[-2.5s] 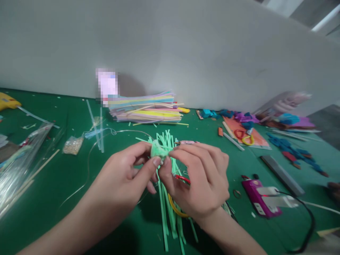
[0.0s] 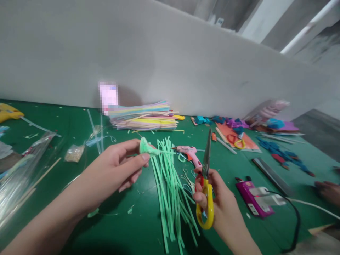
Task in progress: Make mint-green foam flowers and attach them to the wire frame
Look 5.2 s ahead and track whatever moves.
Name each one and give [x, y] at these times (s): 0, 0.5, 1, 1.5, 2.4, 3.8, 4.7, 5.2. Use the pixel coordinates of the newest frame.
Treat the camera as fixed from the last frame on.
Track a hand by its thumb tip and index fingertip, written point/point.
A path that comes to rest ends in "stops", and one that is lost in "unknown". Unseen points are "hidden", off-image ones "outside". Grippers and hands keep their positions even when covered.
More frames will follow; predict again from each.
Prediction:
mint-green flower on a thin wire stem: [146, 147] [145, 149] [150, 152] [149, 146] [147, 143] [142, 142] [143, 144] [142, 150]
large scissors with red and yellow handles: [205, 183] [192, 181] [189, 176] [189, 173] [186, 163] [184, 156] [184, 153] [189, 151]
left hand: [151, 161]/[140, 167] [153, 160]/[144, 167] [158, 162]/[156, 168] [156, 154]/[155, 165] [154, 150]/[155, 158] [151, 154]/[151, 159] [148, 155]/[150, 157] [149, 156]/[150, 164]
right hand: [189, 189]/[195, 173] [181, 189]/[191, 162] [196, 179]/[187, 163] [198, 180]/[191, 161] [192, 162]/[188, 155] [181, 157]/[187, 149] [191, 143]/[197, 152] [176, 157]/[186, 148]

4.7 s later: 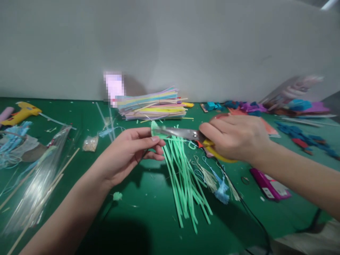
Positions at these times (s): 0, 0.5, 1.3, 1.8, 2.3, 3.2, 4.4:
mint-green flower on a thin wire stem: [156, 130] [157, 134] [172, 145] [174, 148] [169, 143] [168, 142] [166, 140]
large scissors with red and yellow handles: [200, 137] [203, 136] [193, 156] stops
long thin silvery strand: hidden hidden hidden hidden [120, 120] [113, 114] [114, 110]
left hand: [163, 140]/[164, 142] [165, 139]/[166, 148] [173, 149]/[184, 148] [171, 150]/[177, 151] [172, 149]/[171, 149] [171, 149]/[168, 145] [173, 144]/[162, 162]
right hand: [207, 126]/[213, 136] [188, 143]/[198, 134] [187, 136]/[184, 148] [177, 162]/[179, 154] [175, 152]/[176, 154] [177, 157]/[181, 158] [176, 154]/[175, 156]

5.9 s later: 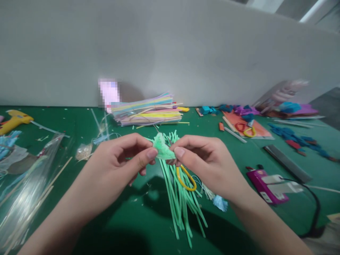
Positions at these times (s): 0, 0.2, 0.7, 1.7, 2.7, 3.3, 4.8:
mint-green flower on a thin wire stem: [162, 148] [161, 149] [160, 153] [159, 147] [165, 151] [168, 151] [166, 138]
left hand: [160, 152]/[156, 161] [158, 149]/[156, 158] [157, 151]/[154, 163] [154, 147]/[150, 157] [160, 151]/[156, 161] [161, 151]/[157, 160] [147, 144]/[154, 141]
right hand: [172, 151]/[172, 161] [170, 156]/[172, 166] [168, 166]/[171, 169] [172, 153]/[168, 163] [179, 153]/[173, 155] [200, 153]/[193, 168] [180, 148]/[174, 158]

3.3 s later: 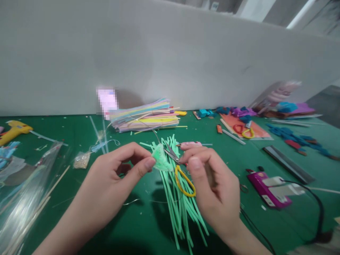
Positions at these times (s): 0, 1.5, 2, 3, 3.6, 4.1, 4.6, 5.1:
mint-green flower on a thin wire stem: [161, 159] [161, 145] [167, 152] [174, 159] [171, 159] [168, 160] [168, 160] [167, 157]
long thin silvery strand: hidden hidden [143, 183] [145, 118] [141, 118] [136, 121] stops
left hand: [154, 159]/[151, 167] [143, 151]/[149, 147] [150, 160]/[162, 154] [164, 163]/[163, 164] [162, 165]/[159, 166] [160, 166]/[161, 170] [159, 166]/[159, 170] [158, 166]/[159, 164]
right hand: [192, 159]/[186, 175] [174, 155]/[168, 165] [171, 146]/[162, 157] [175, 165]/[175, 171] [175, 164]/[172, 171] [167, 170]/[167, 178] [170, 165]/[169, 176] [168, 163]/[166, 174]

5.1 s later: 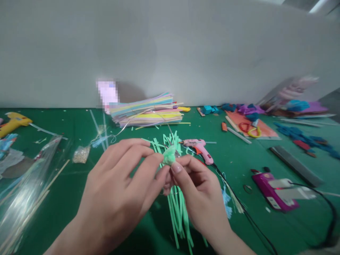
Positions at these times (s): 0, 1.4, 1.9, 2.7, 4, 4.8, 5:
mint-green flower on a thin wire stem: [169, 156] [170, 155] [173, 161] [168, 154] [166, 165] [173, 174] [171, 172]
long thin silvery strand: [135, 116] [136, 117] hidden hidden [117, 116] [134, 133] [131, 132]
left hand: [160, 165]/[160, 163] [161, 163]/[163, 161] [156, 165]/[166, 166] [156, 165]/[165, 165] [165, 171]/[160, 182] [170, 180]/[162, 196] [169, 178]/[161, 190]
right hand: [171, 162]/[169, 174] [178, 160]/[172, 161] [191, 144]/[172, 165] [179, 165]/[176, 162] [174, 179]/[174, 175] [182, 158]/[181, 161] [218, 136]/[212, 168]

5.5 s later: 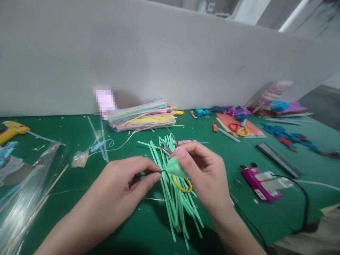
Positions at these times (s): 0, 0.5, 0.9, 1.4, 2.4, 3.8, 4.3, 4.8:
mint-green flower on a thin wire stem: [175, 167] [172, 165] [165, 159] [175, 155] [176, 160] [172, 161] [173, 160] [177, 161]
long thin silvery strand: [133, 135] [129, 134] [127, 133] [138, 133] [133, 136] [133, 138] [114, 145] [135, 140]
left hand: [161, 175]/[163, 178] [157, 167]/[159, 168] [150, 153]/[149, 163] [138, 152]/[139, 157] [105, 165]/[94, 184] [142, 169]/[143, 159] [131, 178]/[141, 175] [76, 166]/[80, 163]
right hand: [176, 147]/[174, 158] [162, 171]/[162, 171] [155, 167]/[159, 171] [168, 159]/[160, 165] [169, 165]/[161, 172] [165, 166]/[157, 173] [168, 165]/[159, 172] [171, 166]/[162, 173]

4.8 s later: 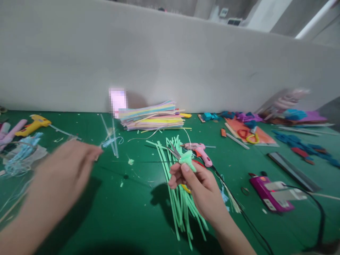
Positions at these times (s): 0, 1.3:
mint-green flower on a thin wire stem: [187, 159] [178, 158]
long thin silvery strand: [146, 138] [125, 167]
right hand: [181, 163]/[172, 169] [177, 156]/[173, 160]

